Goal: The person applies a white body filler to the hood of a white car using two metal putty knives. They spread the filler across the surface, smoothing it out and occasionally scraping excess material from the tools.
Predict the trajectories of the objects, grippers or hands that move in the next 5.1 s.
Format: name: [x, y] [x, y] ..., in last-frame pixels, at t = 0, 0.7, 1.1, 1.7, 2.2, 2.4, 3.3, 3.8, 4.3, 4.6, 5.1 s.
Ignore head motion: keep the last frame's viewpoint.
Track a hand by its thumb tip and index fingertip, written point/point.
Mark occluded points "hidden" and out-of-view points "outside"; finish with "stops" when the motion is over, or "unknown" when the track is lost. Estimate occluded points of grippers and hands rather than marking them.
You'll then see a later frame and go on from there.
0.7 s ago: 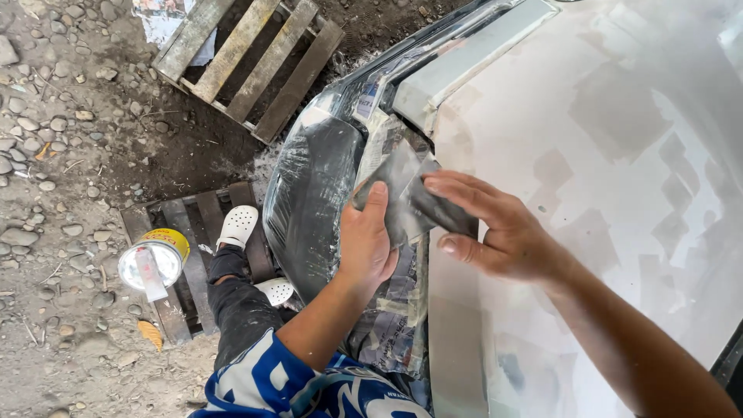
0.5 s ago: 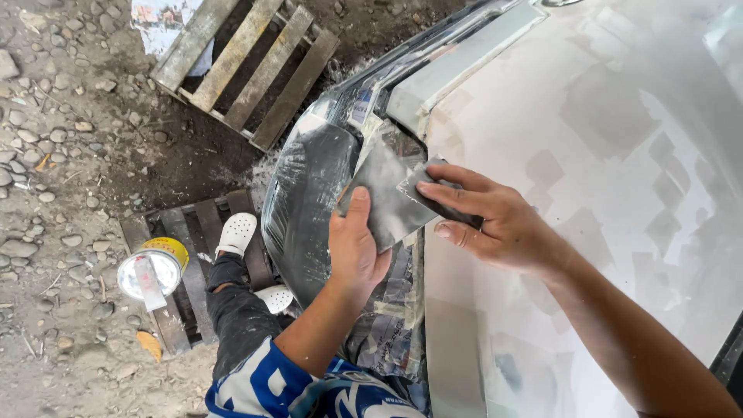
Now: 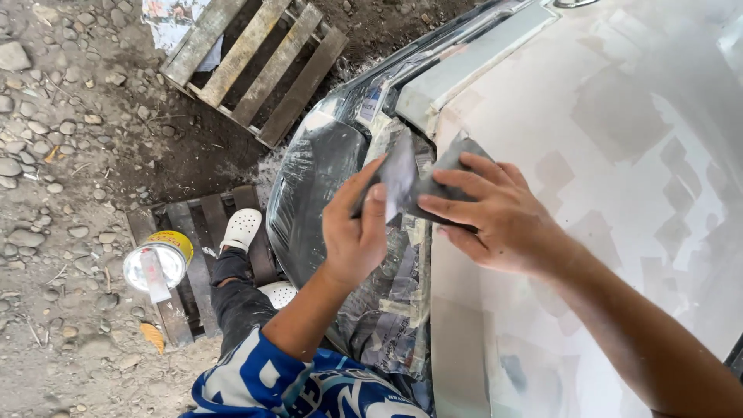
metal putty knife: [395, 178] [362, 209] [361, 210] [362, 210] [363, 210] [366, 209] [373, 186] [321, 148] [325, 183] [327, 182] [337, 187]
metal putty knife: [450, 183] [456, 176] [467, 174] [457, 185] [456, 191] [458, 188] [467, 173] [494, 136] [454, 154] [465, 149] [450, 143]
left hand: [377, 189]/[379, 161] [349, 211]/[350, 189] [350, 212]/[353, 192] [353, 213]/[355, 193] [354, 212]/[354, 193] [358, 212]/[359, 193] [356, 183]/[362, 159] [309, 177]/[306, 142] [312, 188]/[316, 166] [314, 187]/[317, 166] [324, 191]/[325, 169]
right hand: [446, 226]/[424, 198] [467, 222]/[442, 207] [479, 220]/[455, 206] [472, 231]/[445, 218] [468, 234]/[440, 222] [473, 234]/[445, 221] [459, 210]/[444, 173] [498, 186]/[474, 163] [468, 188]/[442, 171] [479, 187]/[453, 170] [457, 181]/[440, 164]

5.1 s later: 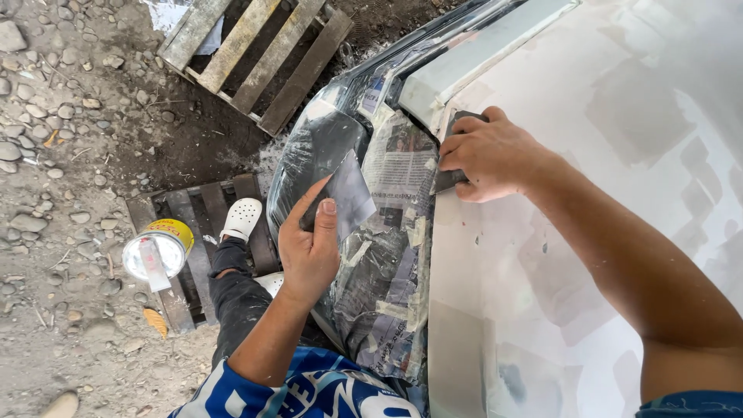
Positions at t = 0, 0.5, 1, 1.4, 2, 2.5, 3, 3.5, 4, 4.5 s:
metal putty knife: [344, 197] [357, 198] [395, 189] [355, 163] [335, 177] [336, 179] [337, 182] [339, 184] [372, 185] [334, 180]
metal putty knife: [459, 152] [501, 161] [489, 177] [486, 159] [459, 174] [493, 168] [455, 189] [476, 187] [407, 207] [461, 189]
left hand: [331, 201]/[332, 180] [343, 194]/[349, 175] [374, 192]/[382, 167] [338, 184]/[336, 152] [316, 188]/[315, 165] [318, 189]/[317, 166] [322, 191]/[322, 169] [324, 191]/[325, 169] [346, 181]/[361, 165] [294, 179]/[308, 156]
right hand: [466, 190]/[448, 172] [505, 200]/[481, 173] [484, 216]/[476, 175] [487, 214]/[458, 194] [473, 215]/[445, 203] [504, 213]/[475, 202] [469, 234]/[439, 221] [495, 236]/[462, 222] [416, 245]/[392, 207] [469, 232]/[439, 223]

